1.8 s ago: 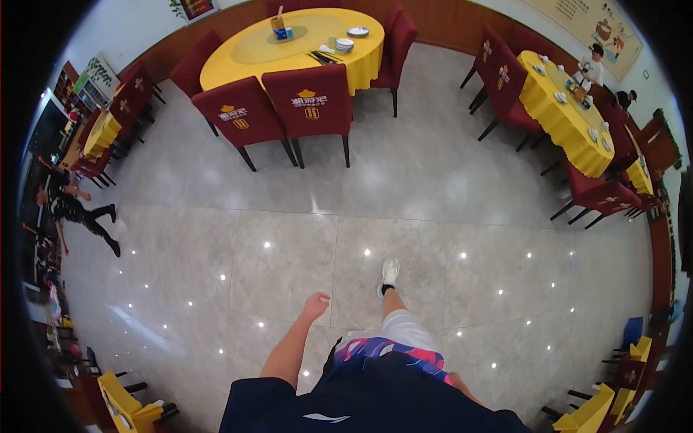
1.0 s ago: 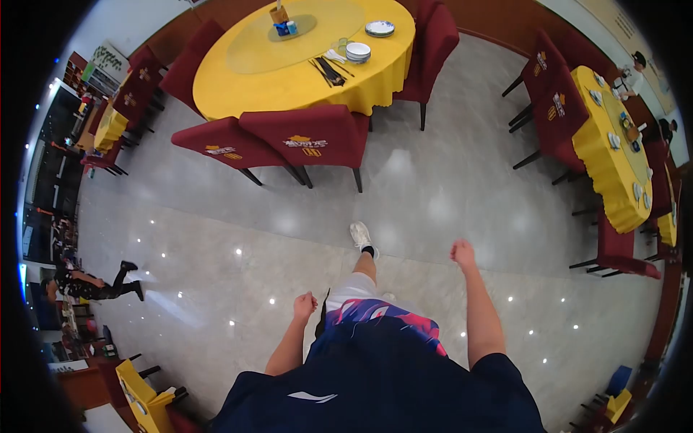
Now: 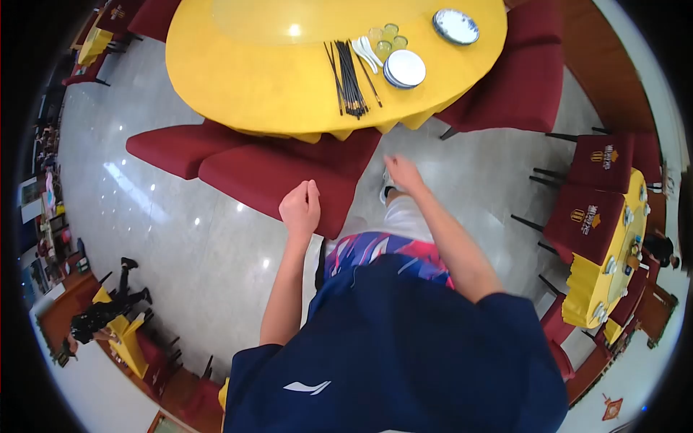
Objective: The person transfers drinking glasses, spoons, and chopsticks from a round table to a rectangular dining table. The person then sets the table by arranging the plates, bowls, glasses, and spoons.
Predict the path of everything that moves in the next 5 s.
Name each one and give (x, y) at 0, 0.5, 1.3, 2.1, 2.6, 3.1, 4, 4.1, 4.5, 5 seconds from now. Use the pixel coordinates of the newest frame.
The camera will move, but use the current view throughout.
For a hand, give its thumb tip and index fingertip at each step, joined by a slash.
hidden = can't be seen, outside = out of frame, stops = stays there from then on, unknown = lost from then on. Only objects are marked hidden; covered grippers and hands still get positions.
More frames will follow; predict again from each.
bundle of black chopsticks: (351, 78) (351, 78) (369, 77) (291, 157) (287, 188) (281, 188) (305, 159) (313, 150) (309, 172) (302, 188)
left hand: (312, 182)/(313, 195) (305, 172)/(305, 189) (307, 171)/(306, 183) (287, 147)/(296, 133) (286, 180)/(287, 164) (282, 184)/(280, 176) (310, 148)/(315, 133) (314, 144)/(322, 130) (312, 164)/(318, 159) (305, 181)/(312, 174)
right hand: (386, 157)/(393, 164) (356, 98)/(367, 101) (376, 108)/(378, 121) (361, 119)/(371, 117) (360, 101)/(374, 92) (363, 98)/(374, 93) (349, 156)/(355, 156) (348, 172)/(355, 172) (361, 102)/(372, 102) (362, 93)/(372, 91)

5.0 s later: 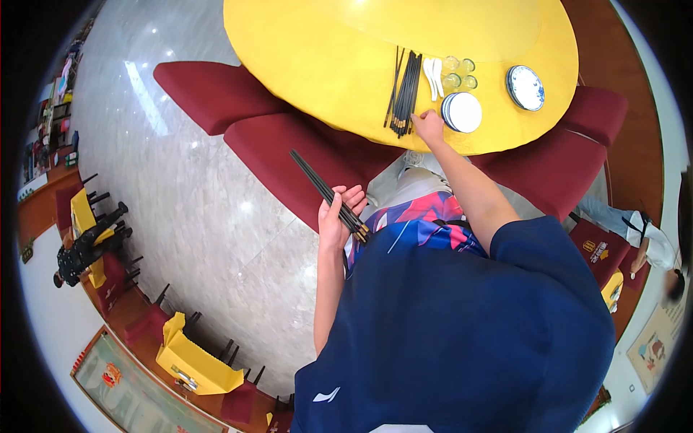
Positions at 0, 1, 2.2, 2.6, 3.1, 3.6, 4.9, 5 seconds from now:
bundle of black chopsticks: (330, 196) (316, 203) (321, 179) (322, 190) (319, 191) (324, 182) (292, 258) (299, 265)
left hand: (336, 193)/(344, 188) (321, 197)/(331, 197) (308, 171)/(330, 175) (331, 178)/(334, 199) (329, 181)/(332, 205) (339, 177)/(346, 193) (299, 253)/(309, 262) (305, 262)/(317, 274)
right hand: (413, 115)/(424, 117) (397, 105)/(405, 106) (354, 204)/(355, 198) (398, 113)/(409, 118) (406, 112)/(414, 117) (412, 130)/(415, 136) (312, 258)/(296, 233) (284, 246)/(269, 231)

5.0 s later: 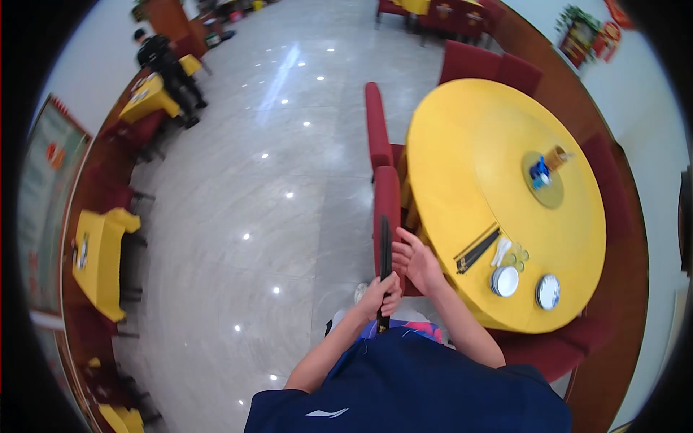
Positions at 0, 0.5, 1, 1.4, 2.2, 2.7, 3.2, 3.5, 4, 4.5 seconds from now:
bundle of black chopsticks: (386, 273) (360, 339) (256, 384) (208, 391) (126, 327) (102, 310) (93, 297) (85, 276) (81, 269) (78, 258)
left hand: (393, 274)/(390, 290) (378, 357)/(375, 371) (286, 401)/(286, 412) (227, 400)/(233, 411) (135, 331)/(138, 343) (106, 315)/(108, 324) (95, 303)/(96, 308) (85, 288)/(88, 287) (83, 281)/(84, 276) (79, 273)/(80, 269)
right hand: (411, 245)/(397, 233) (335, 302)/(342, 309) (203, 366)/(215, 378) (167, 385)/(177, 391) (102, 315)/(107, 318) (90, 314)/(92, 312) (85, 301)/(87, 300) (74, 271)/(77, 272) (69, 267)/(71, 267) (71, 263)/(72, 265)

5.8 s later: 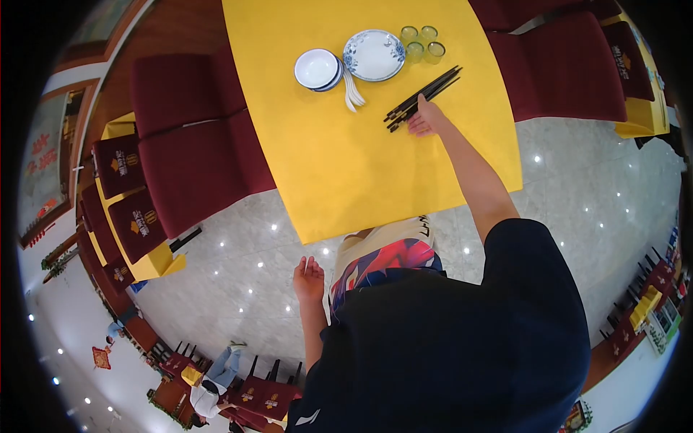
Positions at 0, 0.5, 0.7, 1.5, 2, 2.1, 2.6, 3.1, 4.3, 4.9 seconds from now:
blue-and-white floral plate: (374, 54) (374, 54) (374, 54) (374, 54) (374, 54) (374, 54) (374, 54) (375, 56) (276, 16) (282, 22)
left hand: (301, 262)/(303, 258) (284, 276)/(288, 271) (268, 282)/(272, 276) (220, 246)/(221, 250) (199, 195)/(197, 208) (201, 175)/(199, 188) (294, 41)/(295, 49) (361, 49)/(345, 53) (263, 22)/(258, 28) (269, 31)/(260, 44)
right hand: (417, 94)/(409, 121) (406, 148)/(403, 165) (379, 206)/(380, 216) (302, 226)/(305, 224) (343, 159)/(334, 165) (338, 168)/(329, 174) (321, 256)/(315, 254) (246, 252)/(243, 252) (285, 237)/(282, 237) (323, 81)/(318, 97)

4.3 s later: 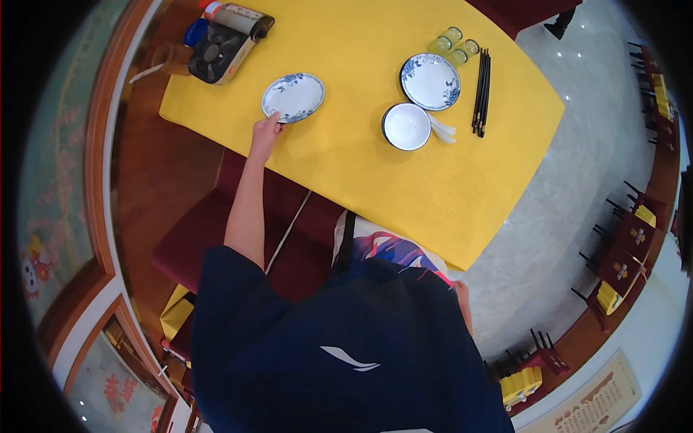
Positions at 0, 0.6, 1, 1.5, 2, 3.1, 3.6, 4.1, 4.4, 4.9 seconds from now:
blue-and-white floral plate: (430, 81) (430, 81) (430, 81) (430, 81) (432, 83) (461, 113) (442, 184) stops
white bowl with blue rim: (406, 126) (407, 127) (408, 126) (363, 126) (302, 101) (308, 97) stops
white bowl with blue rim: hidden hidden hidden (412, 128) (412, 128) (412, 128) (412, 128) (411, 129) (422, 151) (447, 189)
left hand: (278, 114)/(279, 124) (291, 119)/(288, 138) (350, 128)/(348, 149) (347, 131)/(339, 142) (290, 110)/(290, 128) (287, 109)/(292, 123) (396, 134)/(379, 143) (393, 134)/(383, 145) (404, 154)/(394, 166) (436, 191)/(423, 195)
right hand: (454, 279)/(449, 281) (422, 134)/(423, 152) (420, 133)/(420, 152) (402, 134)/(398, 154) (446, 99)/(451, 114) (479, 138)/(477, 152) (456, 203)/(451, 211) (449, 205)/(448, 218) (459, 203)/(451, 215) (462, 202)/(458, 209)

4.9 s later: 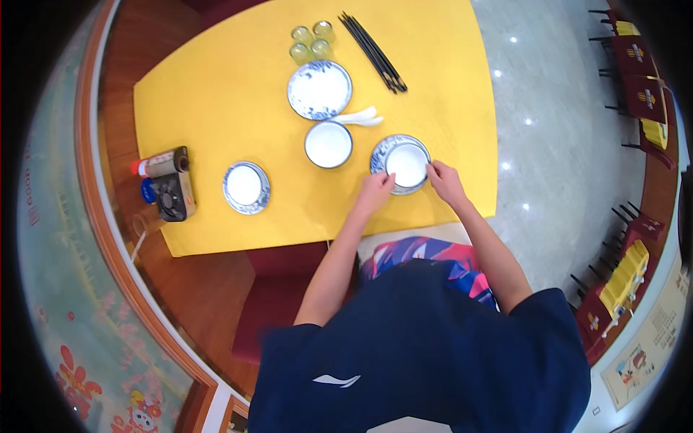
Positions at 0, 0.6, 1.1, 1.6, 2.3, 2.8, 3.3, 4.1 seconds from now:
small greenish drinking glass: (300, 53) (300, 53) (299, 49) (300, 50) (390, 213) (315, 212) (243, 191) (241, 186)
small greenish drinking glass: (321, 49) (321, 49) (319, 48) (320, 48) (390, 190) (409, 169) stops
left hand: (395, 176)/(389, 187) (338, 64)/(316, 55) (331, 47)/(308, 42) (330, 54)/(312, 42) (400, 192)/(392, 191) (299, 198)/(309, 197) (249, 192)/(236, 186) (249, 183)/(229, 177)
right hand: (428, 166)/(432, 174) (456, 180)/(457, 189) (483, 227)/(480, 235) (477, 226)/(473, 233) (394, 206)/(394, 173) (400, 184)/(404, 162) (405, 181)/(406, 157) (383, 133)/(385, 129)

